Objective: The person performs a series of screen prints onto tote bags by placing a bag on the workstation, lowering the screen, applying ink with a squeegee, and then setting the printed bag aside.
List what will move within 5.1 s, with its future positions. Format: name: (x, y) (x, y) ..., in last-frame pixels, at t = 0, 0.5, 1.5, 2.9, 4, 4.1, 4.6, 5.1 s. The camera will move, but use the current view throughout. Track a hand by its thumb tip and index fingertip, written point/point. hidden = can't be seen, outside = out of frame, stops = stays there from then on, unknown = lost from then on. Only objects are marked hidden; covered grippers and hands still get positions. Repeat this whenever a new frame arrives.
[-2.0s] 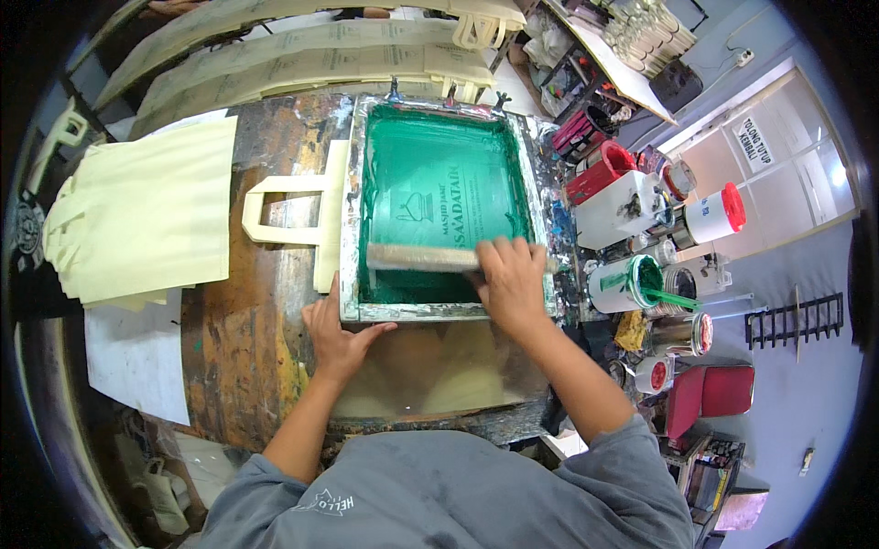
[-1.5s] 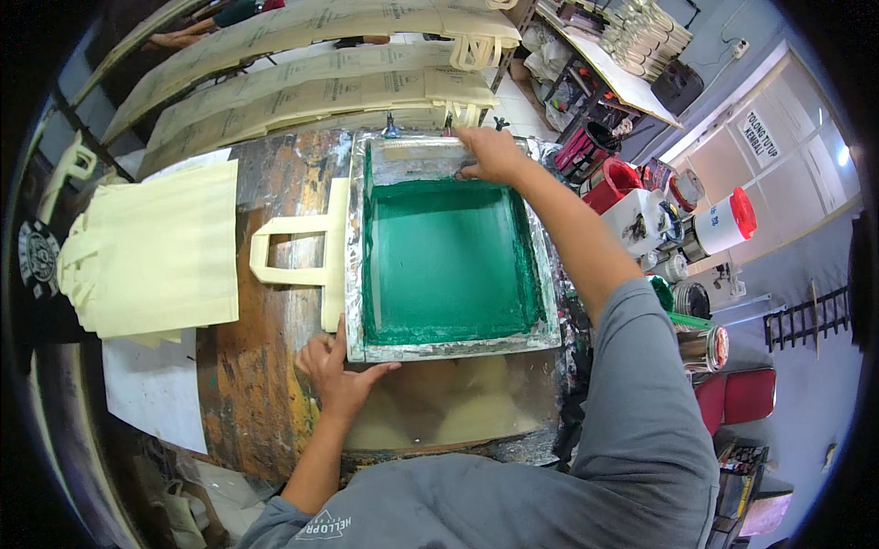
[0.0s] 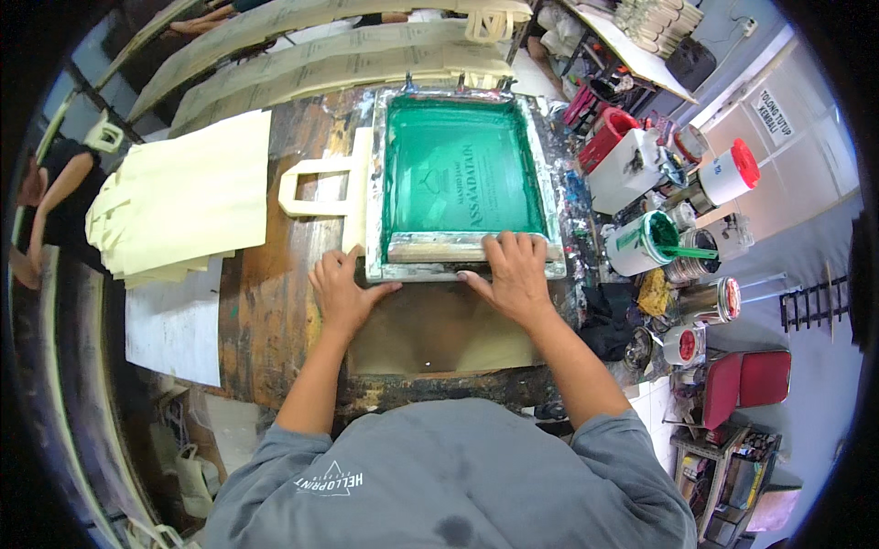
wooden squeegee: (467, 250) (465, 85) (468, 52) (461, 46) (481, 233) (480, 229) (460, 141) (453, 106)
screen printing frame with green ink: (461, 181) (462, 119) (471, 95) (464, 75) (461, 177) stops
cream tote bag: (357, 189) (450, 191) (346, 185) (141, 177) hidden hidden hidden hidden
left hand: (403, 283)/(367, 238) (373, 210)/(335, 194) (185, 128)/(180, 128) (444, 216)/(410, 182) (416, 293)/(362, 237) (416, 293)/(362, 237) (417, 294)/(361, 235) (407, 254)/(360, 194)
right hand: (472, 268)/(490, 240) (489, 93)/(535, 91) (482, 50)/(522, 47) (480, 44)/(526, 48) (502, 245)/(502, 219) (502, 242)/(502, 217) (481, 151)/(478, 128) (475, 120)/(469, 91)

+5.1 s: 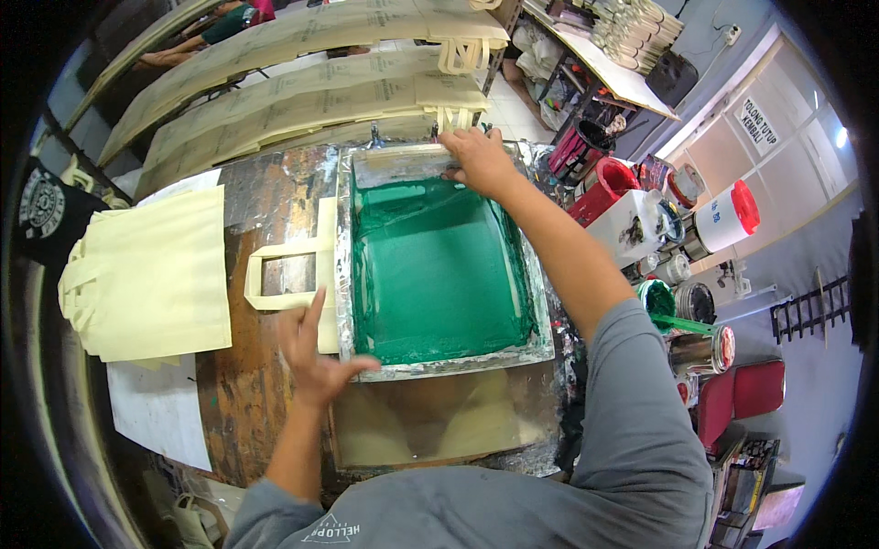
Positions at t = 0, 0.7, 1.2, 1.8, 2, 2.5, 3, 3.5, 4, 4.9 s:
wooden squeegee: (426, 162) (430, 220) (440, 313) (434, 244) (431, 161) (426, 120) (431, 126) (434, 119) (428, 132) (443, 231)
screen printing frame with green ink: (439, 261) (439, 261) (439, 261) (419, 243) (427, 208) (407, 164) (410, 173) (416, 170) (430, 192) (406, 160)
cream tote bag: (327, 272) (327, 272) (327, 272) (327, 272) (428, 272) (407, 228) (134, 261) (66, 283) stops
cream tote bag: hidden hidden hidden hidden hidden hidden hidden (192, 246) (388, 257) (419, 277)
left hand: (383, 359)/(325, 294) (430, 222)/(386, 216) (427, 358)/(389, 308) (343, 323)/(287, 270) (366, 305)/(306, 280) (291, 217)/(282, 204) (73, 333)/(65, 334) (195, 318)/(196, 281) (476, 354)/(454, 281) (519, 352)/(474, 277)
right hand: (451, 177)/(444, 144) (458, 232)/(453, 205) (470, 324)/(469, 301) (464, 261)/(520, 244) (469, 165)/(524, 139) (470, 122)/(527, 123) (476, 137)/(528, 132) (484, 117)/(530, 112) (462, 133)/(521, 138) (463, 101)/(525, 123)

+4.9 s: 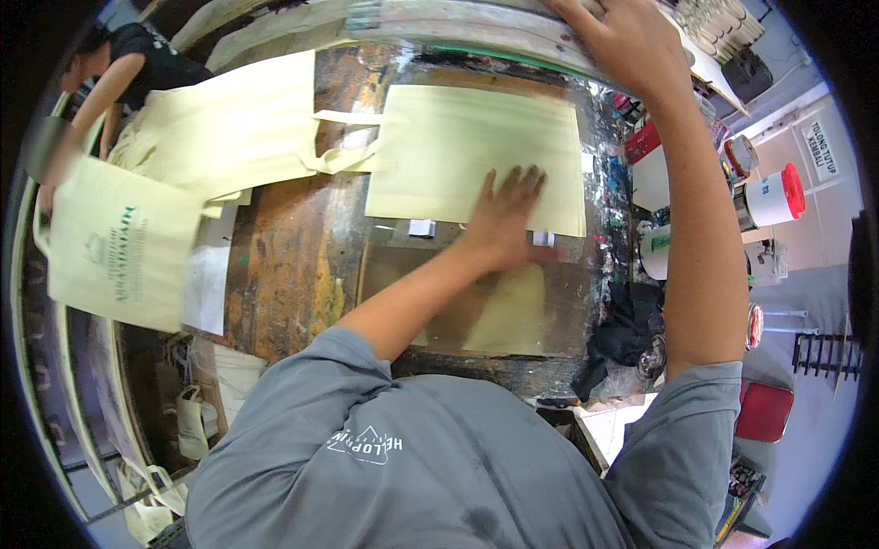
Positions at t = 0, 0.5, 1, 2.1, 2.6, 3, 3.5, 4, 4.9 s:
wooden squeegee: (509, 107) (507, 146) (496, 136) (494, 86) (487, 207) (492, 218) (514, 22) outside outside
screen printing frame with green ink: (488, 27) (499, 140) (493, 150) (502, 140) (502, 140) (501, 147) (505, 68) (484, 30) (488, 48)
cream tote bag: (478, 158) (385, 131) (385, 131) (385, 131) (385, 131) (385, 131) (484, 159) (469, 124) (74, 105)
left hand: (563, 248)/(531, 168) (438, 240)/(389, 182) (437, 266)/(383, 200) (489, 87)/(449, 75) (480, 213)/(437, 189) (412, 258)/(382, 215) (390, 179)/(353, 159) (363, 98)/(358, 85) (274, 169)/(284, 133)
right hand: outside/(592, 21) (536, 184)/(554, 145) (513, 153)/(522, 131) (513, 105)/(516, 81) (511, 226)/(519, 192) (512, 239)/(515, 213) (541, 24)/(594, 38) outside/(599, 16) (551, 10)/(602, 27)

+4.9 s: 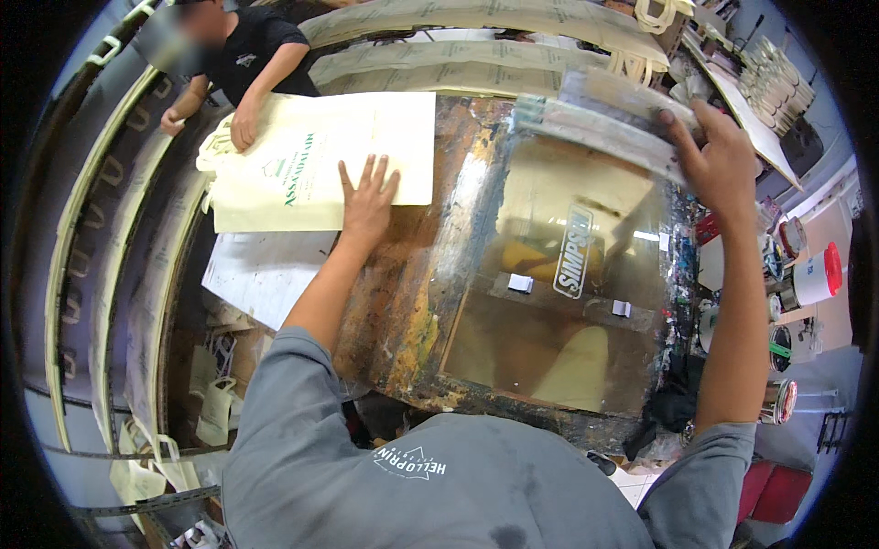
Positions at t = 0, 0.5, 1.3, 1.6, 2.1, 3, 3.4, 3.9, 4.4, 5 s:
wooden squeegee: (635, 96) (622, 81) hidden hidden (595, 231) (594, 138) (595, 148) (583, 269) (587, 278) (628, 96)
screen printing frame with green ink: (607, 135) (606, 118) (632, 130) (611, 118) (599, 219) (602, 215) (602, 215) (602, 215) (599, 219) (616, 134)
cream tote bag: (405, 148) (484, 186) (547, 212) (574, 224) (490, 196) (490, 196) (490, 196) (490, 196) (490, 196) (576, 218)
cream tote bag: hidden (368, 212) (440, 228) (472, 237) stops
left hand: (383, 198)/(399, 167) (536, 247)/(552, 222) unknown
right hand: (664, 113)/(696, 128) (657, 102)/(686, 107) (649, 85)/(682, 122) (652, 84)/(688, 110) (622, 261)/(640, 228) (613, 159)/(616, 130) (611, 169)/(614, 142) (603, 293)/(607, 262) (587, 294)/(612, 279) (660, 107)/(692, 128)

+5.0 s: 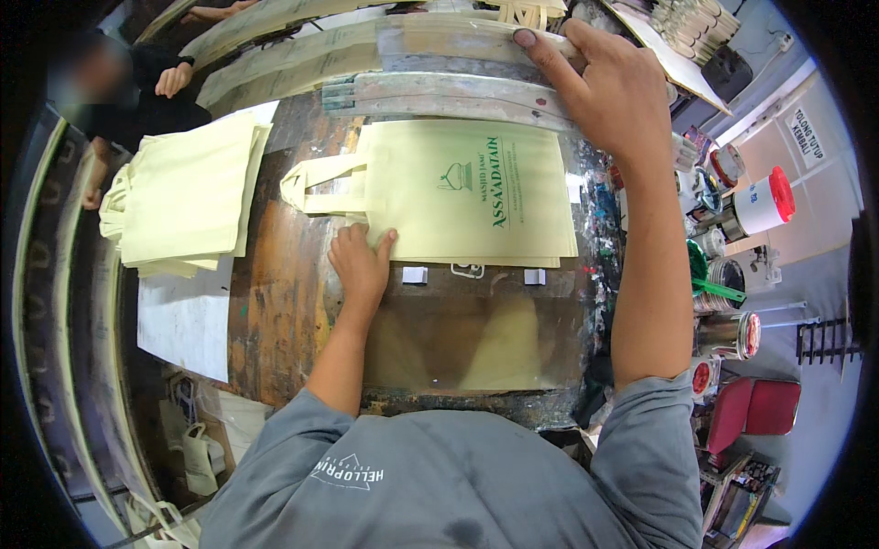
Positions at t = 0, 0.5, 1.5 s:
screen printing frame with green ink: (474, 93) (489, 104) (479, 84)
cream tote bag: (467, 189) (305, 173) (119, 203)
cream tote bag: (474, 262) (474, 262) (467, 199)
left hand: (389, 237)/(362, 228) (181, 168)/(174, 161) (525, 310)/(521, 253)
right hand: (520, 48)/(575, 65) (510, 49)/(560, 52) (511, 3)/(554, 3)

